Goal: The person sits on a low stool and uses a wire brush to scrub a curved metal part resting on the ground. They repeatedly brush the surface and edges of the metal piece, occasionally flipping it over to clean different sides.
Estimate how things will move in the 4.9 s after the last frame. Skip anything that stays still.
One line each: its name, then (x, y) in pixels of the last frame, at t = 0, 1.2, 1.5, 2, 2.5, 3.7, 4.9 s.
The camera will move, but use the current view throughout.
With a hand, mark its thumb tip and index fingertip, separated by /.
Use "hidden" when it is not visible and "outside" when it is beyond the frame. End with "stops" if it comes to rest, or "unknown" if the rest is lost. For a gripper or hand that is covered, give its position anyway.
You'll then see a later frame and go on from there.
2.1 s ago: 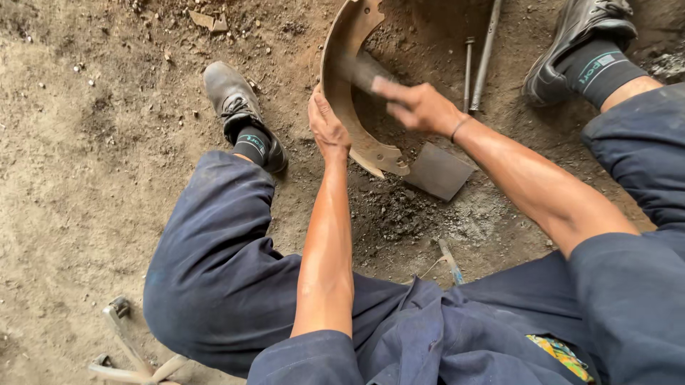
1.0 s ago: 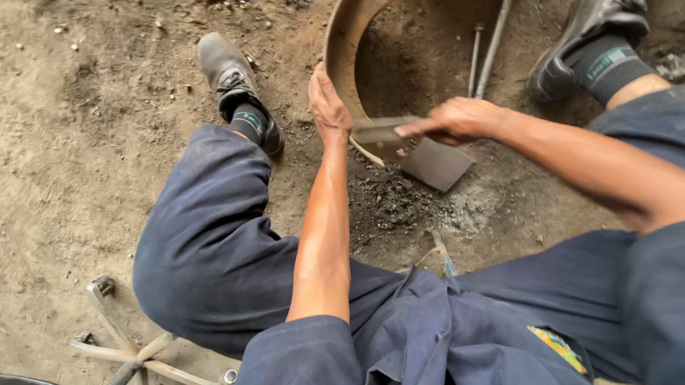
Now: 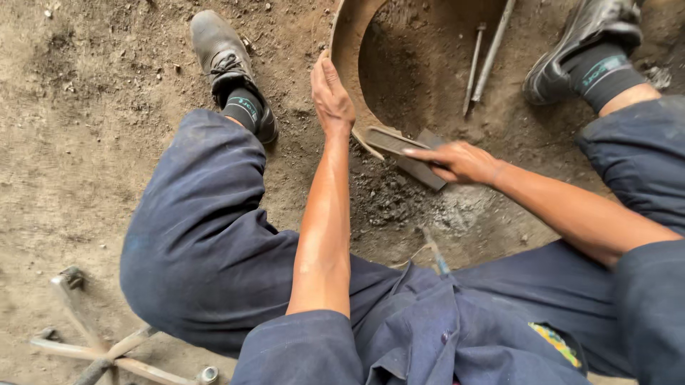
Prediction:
rusty curved metal brake shoe: (347, 62) (359, 18) (357, 44) (336, 39) (397, 15) (395, 88) (412, 97)
wire brush: (400, 144) (462, 88) outside outside outside outside (474, 56)
left hand: (323, 63)/(322, 50) (370, 45)/(340, 13) (405, 97)/(384, 76) (379, 97)/(348, 82) (443, 31)/(426, 46) (358, 43)/(338, 32) (355, 85)/(342, 81)
right hand: (430, 166)/(404, 157) (514, 130)/(470, 100) (649, 77)/outside outside outside outside (475, 98)/(493, 60)

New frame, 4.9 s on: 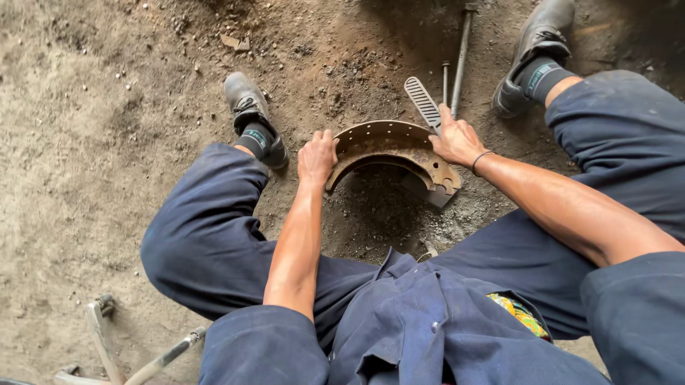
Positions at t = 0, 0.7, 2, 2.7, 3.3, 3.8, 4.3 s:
rusty curved metal brake shoe: (383, 143) (356, 92) (348, 84) (350, 84) (351, 84) (352, 86) (347, 90)
wire brush: (426, 107) outside (370, 95) (382, 86) (378, 95) (365, 107) (359, 142)
left hand: (337, 139)/(328, 138) (315, 128)/(310, 136) (316, 106)/(319, 102) (317, 108)/(328, 109) (316, 108)/(326, 108) (318, 109)/(330, 109) (316, 113)/(330, 114)
right hand: (435, 138)/(443, 107) (425, 42)/outside (398, 110)/(377, 96) (398, 105)/(385, 82) (389, 113)/(377, 89) (400, 123)/(372, 103) (394, 143)/(387, 129)

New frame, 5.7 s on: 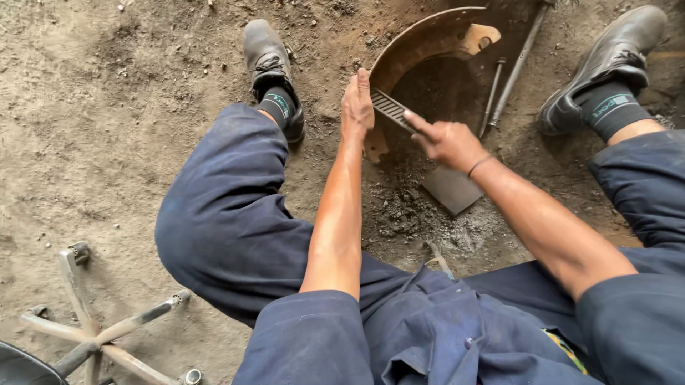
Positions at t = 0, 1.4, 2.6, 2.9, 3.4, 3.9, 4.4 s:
rusty curved metal brake shoe: (398, 58) (396, 59) (391, 60) (384, 58) (384, 58) (385, 57) (385, 36)
wire brush: (394, 111) (375, 110) (374, 167) (390, 76) (392, 77) (402, 67) (396, 53)
left hand: (357, 72)/(363, 74) (344, 76)/(361, 76) (343, 73)/(360, 75) (341, 75)/(358, 76) (342, 74)/(359, 76) (343, 78)/(357, 79) (342, 48)/(356, 52)
right hand: (416, 140)/(405, 112) (381, 146)/(380, 119) (384, 203)/(375, 170) (381, 109)/(387, 82) (387, 110)/(388, 81) (392, 102)/(400, 81) (387, 88)/(387, 61)

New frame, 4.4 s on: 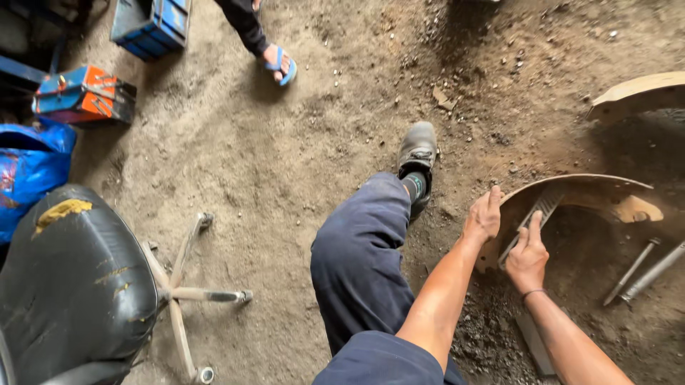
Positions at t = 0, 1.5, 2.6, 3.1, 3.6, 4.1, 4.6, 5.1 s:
rusty curved metal brake shoe: (535, 197) (526, 217) (532, 217) (528, 218) (534, 215) (536, 215) (548, 215) (528, 221)
wire brush: (539, 214) (528, 238) (545, 231) (541, 235) (535, 236) (531, 234) (592, 289) (591, 250)
left hand: (493, 189)/(500, 195) (493, 208)/(498, 214) (493, 209)/(499, 215) (488, 211)/(494, 217) (486, 210)/(492, 218) (502, 216)/(495, 219) (522, 212)/(499, 211) (515, 229)/(494, 233)
right hand: (518, 236)/(527, 215) (516, 271)/(527, 243) (523, 258)/(538, 239) (522, 256)/(538, 238) (515, 258)/(529, 239) (513, 261)/(524, 246) (573, 302)/(592, 290) (572, 278)/(588, 259)

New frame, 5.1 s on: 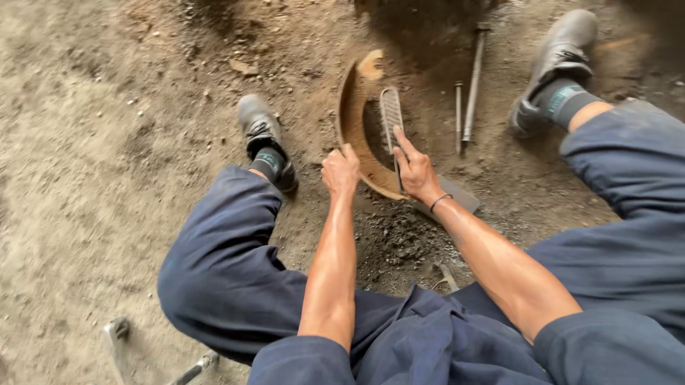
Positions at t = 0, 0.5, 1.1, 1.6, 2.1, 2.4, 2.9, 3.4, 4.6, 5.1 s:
rusty curved metal brake shoe: (352, 128) (343, 142) (351, 147) stops
wire brush: (392, 120) (365, 178) (363, 152) (362, 144) (360, 137) (362, 170) (363, 128) (375, 163) (369, 107) (367, 110)
left hand: (346, 141)/(340, 155) (328, 142)/(327, 135) stops
right hand: (395, 149)/(397, 127) (383, 197)/(367, 183) (392, 177)/(376, 159) (386, 160)/(371, 144) (384, 156)/(368, 139) (379, 194)/(362, 173) (380, 156)/(370, 130) (408, 165)/(379, 163) (395, 126)/(373, 110) (400, 117)/(375, 110)

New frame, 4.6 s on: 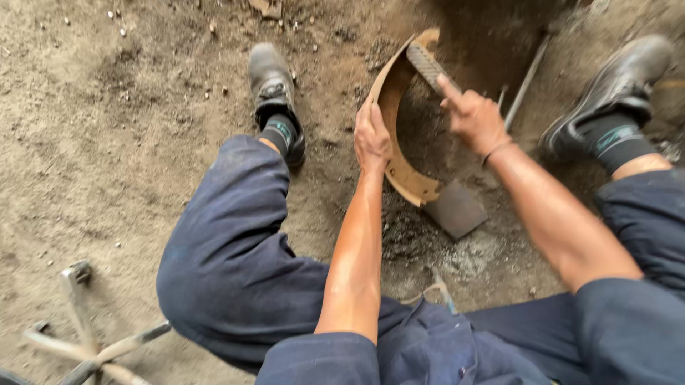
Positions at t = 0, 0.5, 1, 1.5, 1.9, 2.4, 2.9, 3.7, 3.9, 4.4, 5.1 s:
wire brush: (430, 71) (426, 74) (432, 74) (421, 66) (424, 59) (427, 53) (427, 53) (428, 54) (423, 69) (428, 73) (433, 49)
right hand: (451, 104)/(436, 77) (461, 95)/(437, 79) (442, 110)/(435, 83) (409, 101)/(425, 76) (410, 93)/(426, 67) (417, 91)/(432, 63) (413, 91)/(430, 60) (420, 94)/(433, 61) (415, 110)/(427, 84) (415, 116)/(431, 86) (424, 86)/(438, 57)

